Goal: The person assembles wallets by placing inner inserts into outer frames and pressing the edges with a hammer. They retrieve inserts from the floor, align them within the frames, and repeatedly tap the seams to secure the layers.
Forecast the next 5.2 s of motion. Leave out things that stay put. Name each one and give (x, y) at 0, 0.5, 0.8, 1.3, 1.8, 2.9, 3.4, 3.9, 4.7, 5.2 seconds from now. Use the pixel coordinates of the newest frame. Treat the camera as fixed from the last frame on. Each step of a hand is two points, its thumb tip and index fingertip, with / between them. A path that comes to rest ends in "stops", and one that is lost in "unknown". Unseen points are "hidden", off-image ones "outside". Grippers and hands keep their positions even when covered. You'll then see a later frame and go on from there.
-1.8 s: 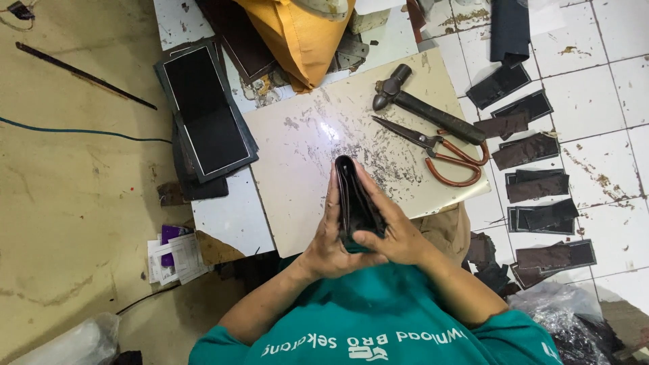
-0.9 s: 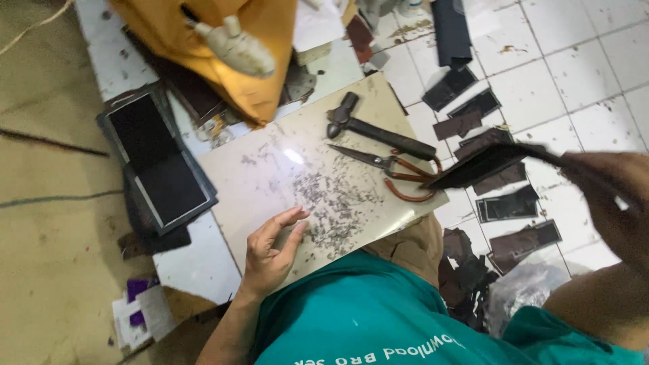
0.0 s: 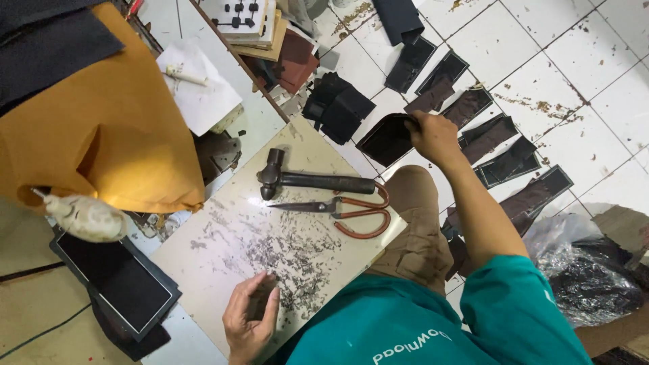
black folded wallet: (388, 137) (333, 110) (333, 110) hidden hidden hidden hidden hidden hidden hidden
black wallet outer frame with grey border: (117, 279) (117, 279) (117, 279) (117, 279) (117, 279) (139, 254) (139, 258) (100, 291) (192, 301) (220, 303)
scissors with orange handles: (336, 208) (336, 208) (336, 208) (336, 208) (336, 208) (324, 218) (323, 221) (328, 214) (333, 235) (384, 256)
left hand: (277, 293)/(266, 271) (282, 299)/(267, 276) (289, 292)/(275, 271) (279, 298)/(268, 280) (277, 311)/(264, 297) (133, 250)/(105, 274) (138, 255)/(110, 281) (96, 316)/(80, 315) (176, 340)/(160, 308) (301, 355)/(284, 330)
right hand: (411, 126)/(412, 118) (315, 167)/(313, 156) (312, 199)/(309, 188) (350, 191)/(344, 180) (424, 146)/(415, 168) (331, 240)/(324, 222) (331, 241)/(328, 224) (340, 239)/(332, 217) (351, 262)/(334, 234) (380, 293)/(365, 259)

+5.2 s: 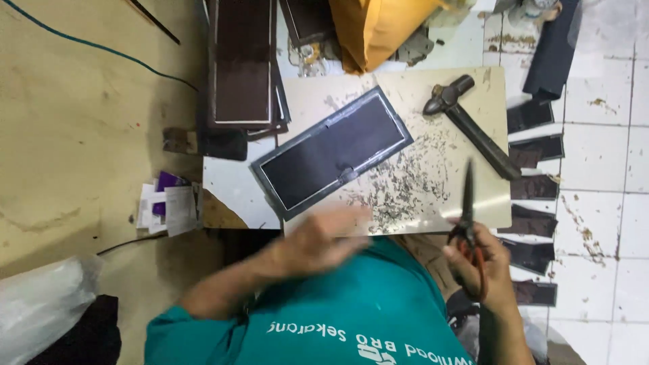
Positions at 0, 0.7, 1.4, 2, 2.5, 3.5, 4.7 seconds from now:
black wallet outer frame with grey border: (333, 151) (366, 182) (364, 179) (363, 180) stops
scissors with orange handles: (467, 231) (426, 262) (421, 274) (421, 278) (418, 280) (413, 284) (465, 254)
left hand: (364, 244)/(370, 215) (349, 196)/(350, 168) (351, 192)/(355, 162) (350, 192)/(354, 164) (350, 192)/(355, 163) (352, 193)/(356, 165) (353, 189)/(346, 146)
right hand: (445, 253)/(449, 221) (439, 269)/(409, 265) (418, 290)/(406, 274) (418, 289)/(404, 277) (416, 293)/(402, 282) (406, 299)/(396, 279) (453, 277)/(460, 247)

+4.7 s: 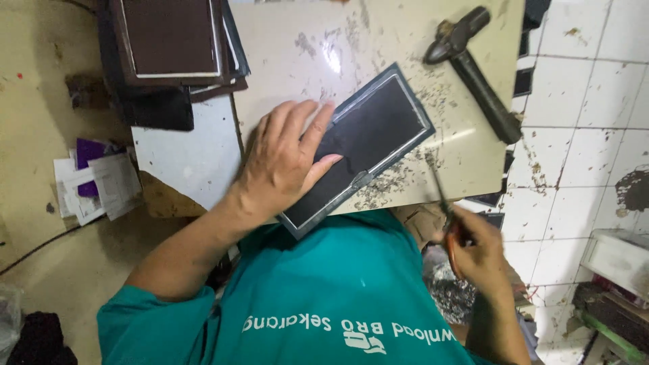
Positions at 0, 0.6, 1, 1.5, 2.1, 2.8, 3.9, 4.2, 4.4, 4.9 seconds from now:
black wallet outer frame with grey border: (348, 152) (326, 147) (326, 146) (329, 141) (330, 133) (330, 132) (329, 138) stops
scissors with orange handles: (447, 211) (446, 134) (450, 141) stops
left hand: (337, 155)/(329, 101) (300, 134)/(302, 104) (303, 140)/(310, 118) (328, 171)/(329, 160) (345, 163)/(333, 169) (343, 163)/(333, 170) (340, 162)/(326, 167) stops
right hand: (437, 239)/(445, 207) (420, 170)/(436, 144) (355, 172)/(354, 164) (356, 153)/(352, 154) (367, 172)/(359, 160) (353, 180)/(348, 158) (345, 198)/(345, 167) (343, 200)/(342, 170) stops

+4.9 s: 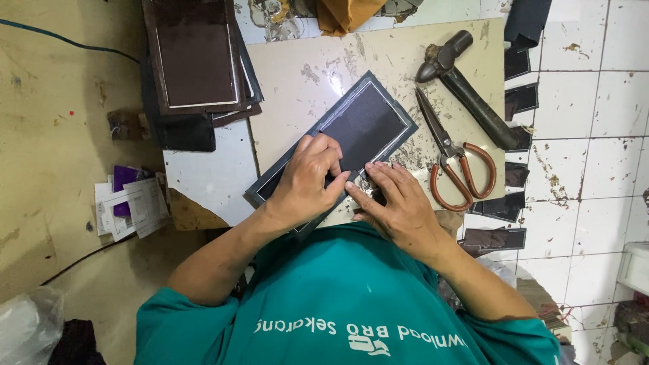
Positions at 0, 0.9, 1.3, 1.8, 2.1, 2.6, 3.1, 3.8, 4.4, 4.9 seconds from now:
ball-peen hammer: (467, 91) (467, 91) (467, 91) (467, 91) (467, 91) (467, 91) (467, 91) (451, 130) (393, 194) (391, 210)
right hand: (349, 215)/(345, 184) (349, 215)/(347, 185) (350, 214)/(348, 187) (350, 206)/(350, 183) (351, 202)/(349, 182) (352, 202)/(350, 178) (420, 152)/(430, 130) (451, 135)/(453, 117) (392, 195)/(384, 168) (384, 212)/(375, 185)

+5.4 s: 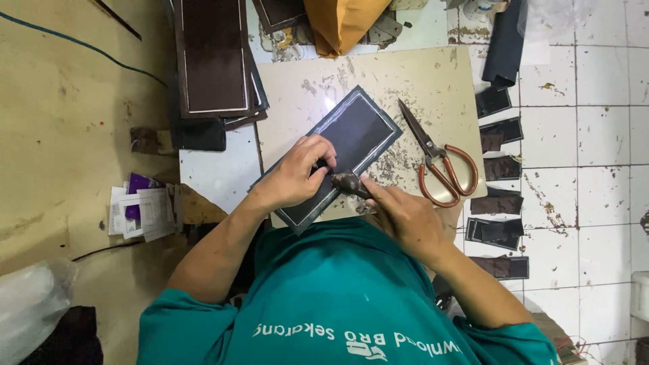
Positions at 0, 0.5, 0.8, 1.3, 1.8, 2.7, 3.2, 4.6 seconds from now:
black wallet outer frame with grey border: (328, 160) (327, 161) (326, 162) (325, 163) (307, 168) (315, 169) (320, 159) (321, 150)
ball-peen hammer: (373, 198) (374, 199) (374, 198) (385, 173) (456, 103) stops
left hand: (325, 170)/(331, 167) (325, 169)/(331, 167) (323, 168)/(330, 167) (320, 160)/(329, 159) (297, 161)/(299, 159) (308, 160)/(309, 158) (311, 152)/(313, 150) (323, 142)/(323, 139)
right hand: (370, 201)/(365, 179) (368, 201)/(365, 176) (370, 198)/(362, 176) (383, 176)/(378, 154) (443, 102)/(456, 90) (434, 107)/(450, 91) (437, 109)/(455, 93) (428, 110)/(447, 92)

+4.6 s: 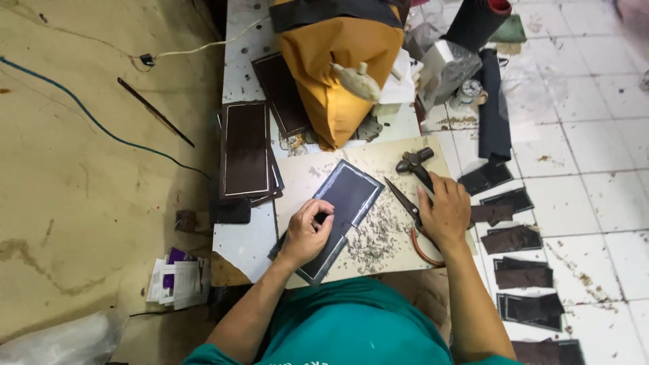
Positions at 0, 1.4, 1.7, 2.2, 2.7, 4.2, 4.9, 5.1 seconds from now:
black wallet outer frame with grey border: (329, 222) (325, 225) (341, 229) (341, 229) (341, 229) (331, 247) (341, 286) (340, 283)
black card-slot wallet insert: (337, 12) (337, 12) (337, 12) (348, 17) (393, 2) (443, 262) (339, 276) (339, 270)
left hand: (331, 217)/(331, 215) (345, 232)/(334, 203) (305, 91)/(292, 65) (288, 35)/(294, 35) (307, 15)/outside (309, 291)/(321, 278) (321, 252)/(315, 262) (321, 248)/(313, 259)
right hand: (416, 188)/(430, 174) (413, 195)/(428, 179) (418, 198)/(433, 182) (423, 203)/(437, 186) (420, 207)/(433, 187) (453, 226)/(424, 231) (351, 264)/(354, 240) (354, 260)/(360, 230)

